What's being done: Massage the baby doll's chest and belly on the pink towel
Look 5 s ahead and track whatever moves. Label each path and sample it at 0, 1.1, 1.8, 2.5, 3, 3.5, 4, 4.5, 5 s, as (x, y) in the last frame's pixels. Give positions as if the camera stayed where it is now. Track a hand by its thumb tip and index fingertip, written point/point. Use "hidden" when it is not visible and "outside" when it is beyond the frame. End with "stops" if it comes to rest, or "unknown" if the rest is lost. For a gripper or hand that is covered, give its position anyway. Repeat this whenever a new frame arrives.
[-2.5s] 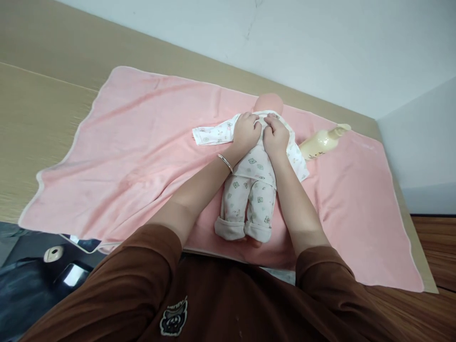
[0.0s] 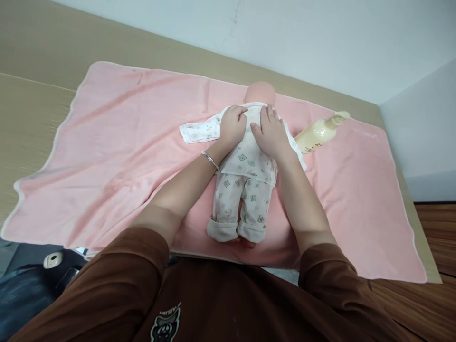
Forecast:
left hand: (239, 116)/(250, 113) (258, 126)/(256, 115) (256, 126)/(255, 118) (258, 126)/(259, 120) (249, 114)/(255, 115) (250, 116)/(253, 110) (252, 116)/(253, 115) (245, 114)/(251, 122) (251, 124)/(257, 121)
right hand: (251, 126)/(257, 108) (262, 117)/(266, 112) (263, 119)/(263, 112) (264, 119)/(269, 109) (254, 131)/(258, 113) (259, 121)/(264, 109) (259, 121)/(264, 108) (254, 131)/(261, 115) (264, 120)/(265, 118)

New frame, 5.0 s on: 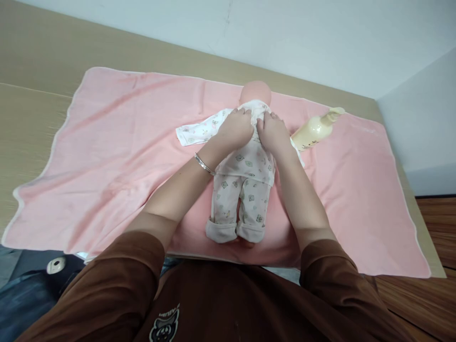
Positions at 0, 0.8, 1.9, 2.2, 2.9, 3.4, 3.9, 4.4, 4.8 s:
left hand: (246, 124)/(253, 120) (246, 123)/(250, 125) (246, 121)/(248, 122) (243, 125)/(248, 129) (245, 128)/(250, 127) (244, 115)/(250, 120) (243, 116)/(249, 113) stops
right hand: (259, 120)/(261, 117) (256, 128)/(257, 113) (257, 122)/(259, 113) (254, 125)/(260, 112) (257, 118)/(260, 110) (253, 128)/(254, 116) (256, 118)/(259, 108) stops

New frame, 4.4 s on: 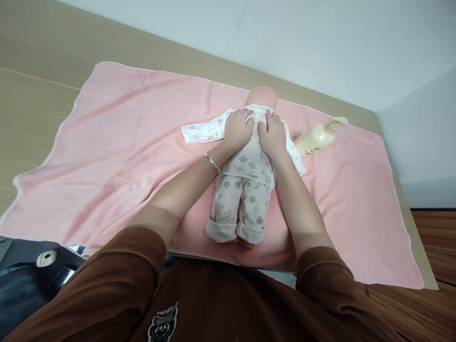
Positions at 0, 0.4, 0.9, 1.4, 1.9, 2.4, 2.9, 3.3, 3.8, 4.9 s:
left hand: (248, 119)/(254, 115) (248, 119)/(254, 115) (248, 120)/(253, 115) (249, 119)/(254, 115) (250, 125)/(254, 130) (252, 127)/(253, 130) (247, 120)/(251, 124) (252, 126)/(255, 130) (252, 118)/(257, 124) (250, 118)/(251, 118)
right hand: (260, 123)/(265, 113) (260, 123)/(266, 113) (260, 123)/(266, 113) (260, 123)/(263, 112) (256, 128)/(262, 114) (260, 123)/(268, 116) (253, 136)/(259, 117) (263, 122)/(266, 115) (254, 135)/(261, 117) (254, 130)/(264, 116)

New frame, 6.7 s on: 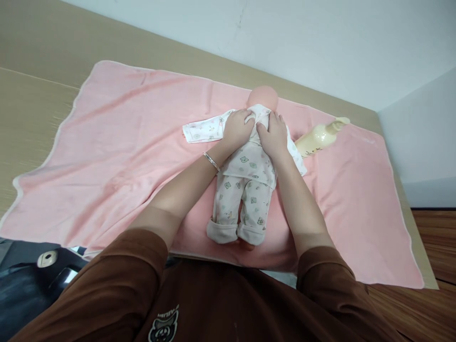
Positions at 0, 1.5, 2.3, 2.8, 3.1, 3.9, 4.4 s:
left hand: (250, 119)/(255, 116) (253, 120)/(250, 121) (253, 118)/(250, 116) (253, 129)/(255, 132) (252, 119)/(252, 122) (249, 123)/(253, 126) (250, 118)/(253, 113)
right hand: (258, 124)/(268, 112) (258, 130)/(262, 118) (258, 133)/(260, 124) (262, 125)/(264, 116) (261, 135)/(258, 124) (259, 133)/(261, 124) (259, 123)/(264, 112)

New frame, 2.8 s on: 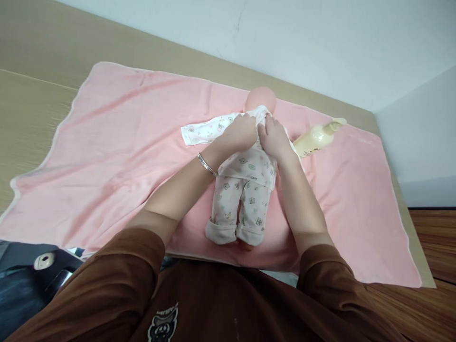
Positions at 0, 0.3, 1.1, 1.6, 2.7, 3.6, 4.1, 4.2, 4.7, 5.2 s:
left hand: (251, 129)/(254, 133) (251, 120)/(250, 123) (247, 124)/(251, 127) (249, 118)/(251, 114) (247, 120)/(249, 113) (248, 119)/(249, 112) (252, 104)/(261, 109) (247, 94)/(269, 100) (319, 91)/(323, 108) (298, 95)/(315, 116)
right hand: (260, 125)/(262, 117) (259, 135)/(257, 125) (257, 134)/(260, 124) (257, 124)/(262, 113) (251, 131)/(248, 116) (253, 129)/(247, 119) unknown

